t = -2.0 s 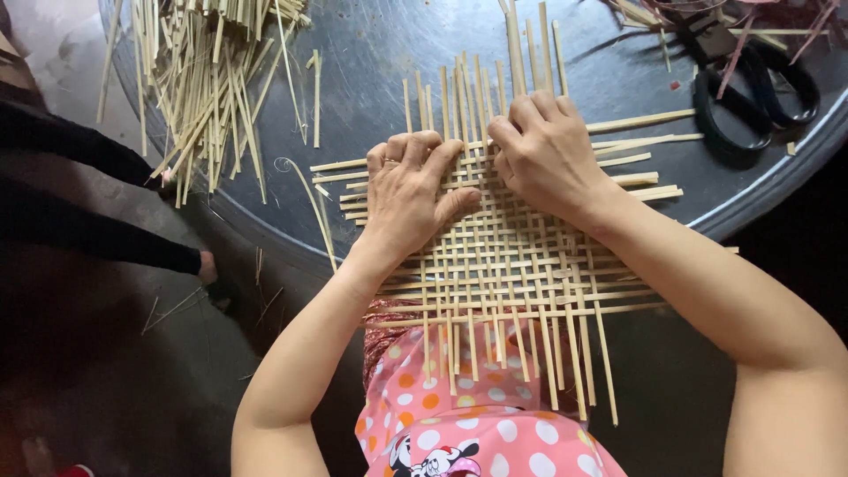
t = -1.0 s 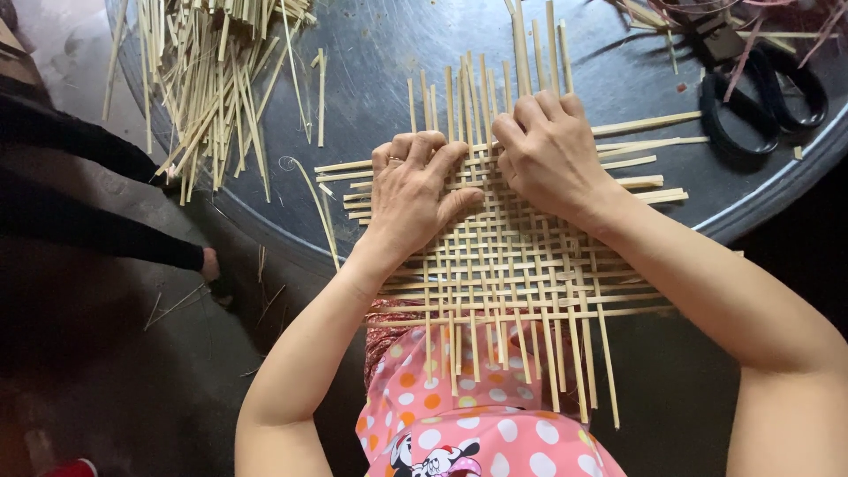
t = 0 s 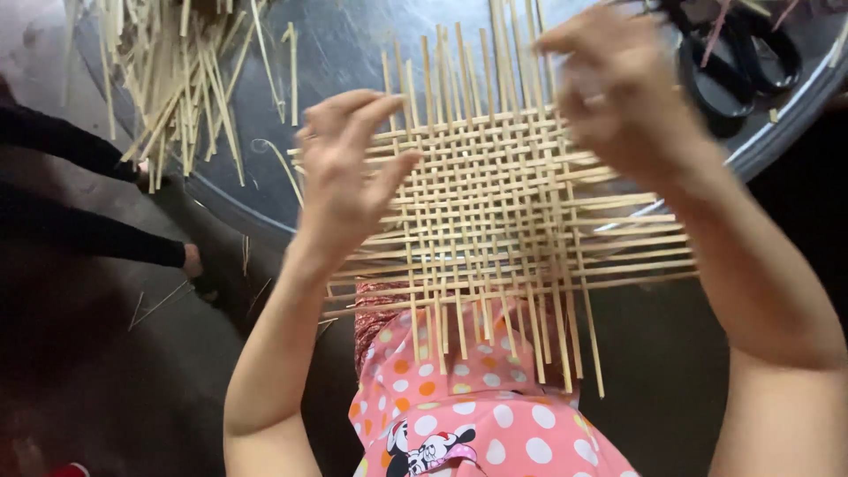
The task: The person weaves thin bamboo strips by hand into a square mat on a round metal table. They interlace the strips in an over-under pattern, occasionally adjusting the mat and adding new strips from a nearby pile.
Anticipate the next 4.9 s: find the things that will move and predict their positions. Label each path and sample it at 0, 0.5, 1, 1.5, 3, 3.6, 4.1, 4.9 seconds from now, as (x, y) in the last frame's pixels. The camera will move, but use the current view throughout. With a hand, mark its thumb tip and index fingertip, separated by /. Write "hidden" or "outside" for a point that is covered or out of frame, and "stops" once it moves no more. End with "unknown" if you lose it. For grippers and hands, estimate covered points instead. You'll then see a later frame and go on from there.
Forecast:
left hand: (421, 158)/(402, 107) (442, 275)/(428, 238) (508, 167)/(484, 109) (519, 154)/(506, 111) (462, 291)/(458, 250) (453, 277)/(457, 254) (565, 262)/(592, 219) (575, 249)/(590, 208)
right hand: (565, 72)/(541, 60) (539, 241)/(555, 189) (513, 148)/(539, 96) (519, 141)/(536, 108) (535, 269)/(530, 244) (665, 266)/(659, 258) (587, 303)/(599, 271) (575, 294)/(586, 267)

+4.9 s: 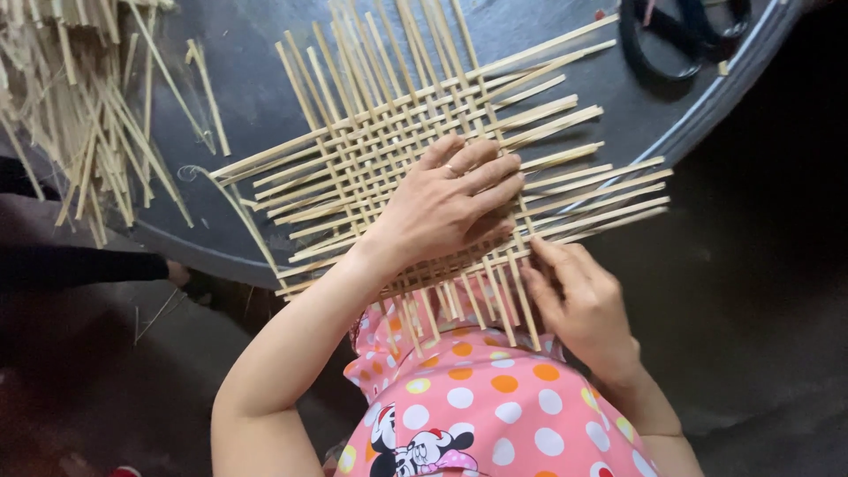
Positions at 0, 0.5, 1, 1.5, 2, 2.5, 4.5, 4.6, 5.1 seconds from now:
woven bamboo mat: (427, 183) (433, 186) (429, 182) (424, 185) (424, 186) (402, 209) (402, 209) (402, 209) (411, 202)
thin bamboo strip: hidden hidden hidden hidden hidden (168, 237) (191, 165) (199, 152) (235, 94)
left hand: (514, 224)/(520, 180) (373, 226)/(354, 180) (94, 59)/(109, 103) (76, 65)/(96, 110) (58, 127)/(81, 172) (171, 404)/(191, 418) (219, 151)/(234, 162) (225, 116)/(241, 129) (241, 51)/(256, 69)
right hand: (522, 268)/(527, 241) (510, 261)/(504, 222) (327, 44)/(351, 60) (332, 58)/(319, 53) (326, 59)/(318, 56) (268, 61)/(320, 83) (344, 90)/(364, 116) unknown

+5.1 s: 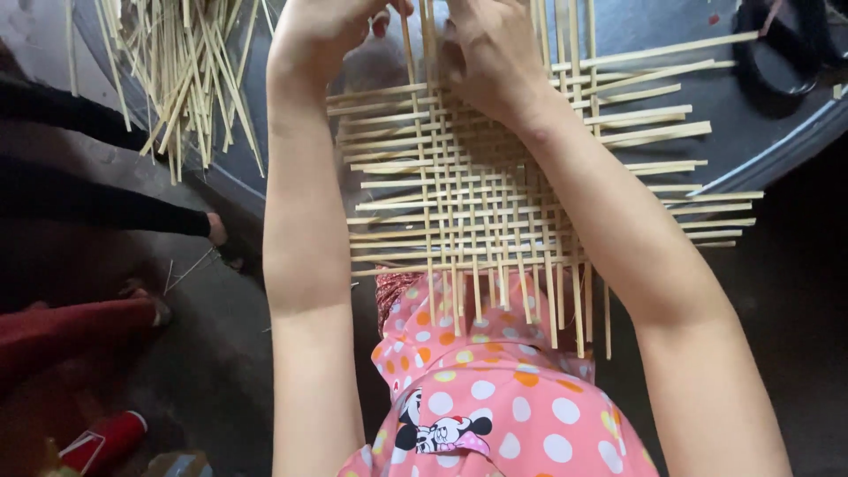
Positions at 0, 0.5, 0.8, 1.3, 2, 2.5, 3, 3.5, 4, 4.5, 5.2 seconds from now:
thin bamboo strip: (377, 31) outside (414, 10) (409, 19) (421, 13) (431, 16) (432, 15) (428, 9) (431, 16) (438, 18) (436, 25)
left hand: outside/(398, 14) outside/(423, 10) (406, 23)/(409, 12) (416, 21)/(407, 45) (425, 16)/(415, 24) (432, 23)/(425, 31) (430, 25)/(416, 32) (428, 13)/(416, 26) (433, 25)/(423, 37) (435, 27)/(429, 41) (440, 29)/(429, 42)

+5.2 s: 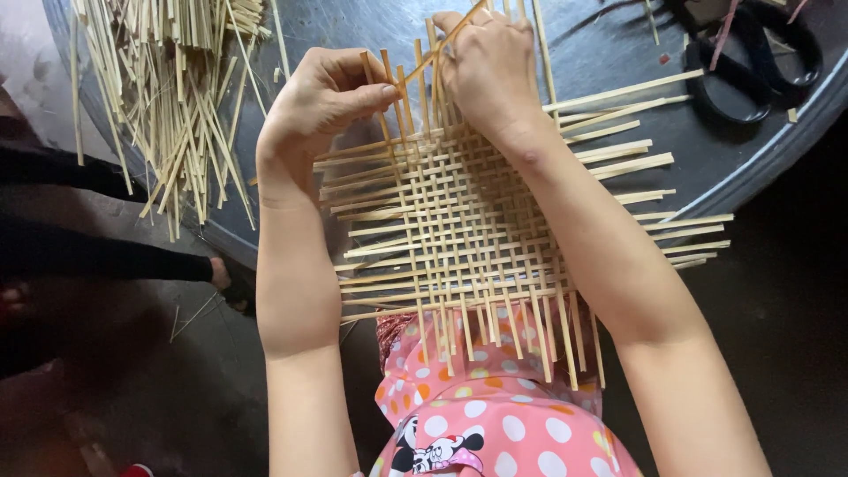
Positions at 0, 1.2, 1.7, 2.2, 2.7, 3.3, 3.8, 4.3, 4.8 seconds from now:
thin bamboo strip: (401, 82) (392, 72) (389, 70) (402, 89) (417, 89) (435, 90) (432, 90) (443, 84) (440, 84)
left hand: (401, 90)/(393, 101) (393, 77)/(388, 95) (388, 80)/(380, 101) (400, 93)/(392, 118) (396, 90)/(385, 107) (390, 43)/(384, 38) (414, 54)/(402, 58) (465, 84)/(473, 67) (455, 74)/(452, 81)
right hand: (441, 53)/(438, 24) (443, 27)/(443, 27) (455, 41)/(454, 49) (477, 30)/(458, 25) (490, 61)/(479, 67) (507, 59)/(494, 70) (508, 57)/(494, 72) (500, 55)/(500, 63) (540, 68)/(548, 48)

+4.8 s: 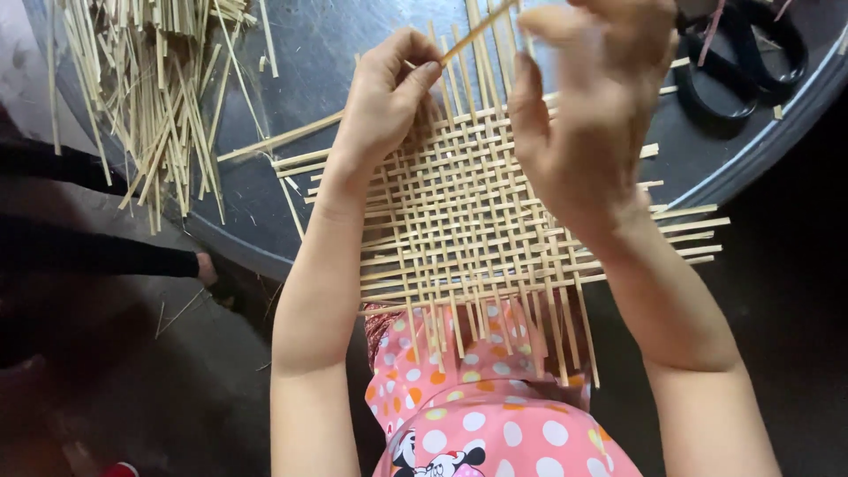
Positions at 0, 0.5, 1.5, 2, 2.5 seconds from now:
thin bamboo strip: (424, 74) (423, 74) (427, 68) (430, 70) (448, 59)
right hand: (522, 56)/(530, 35) (455, 73)/(434, 67) (442, 55)/(456, 46) (447, 45)/(448, 32) (462, 57)/(465, 60)

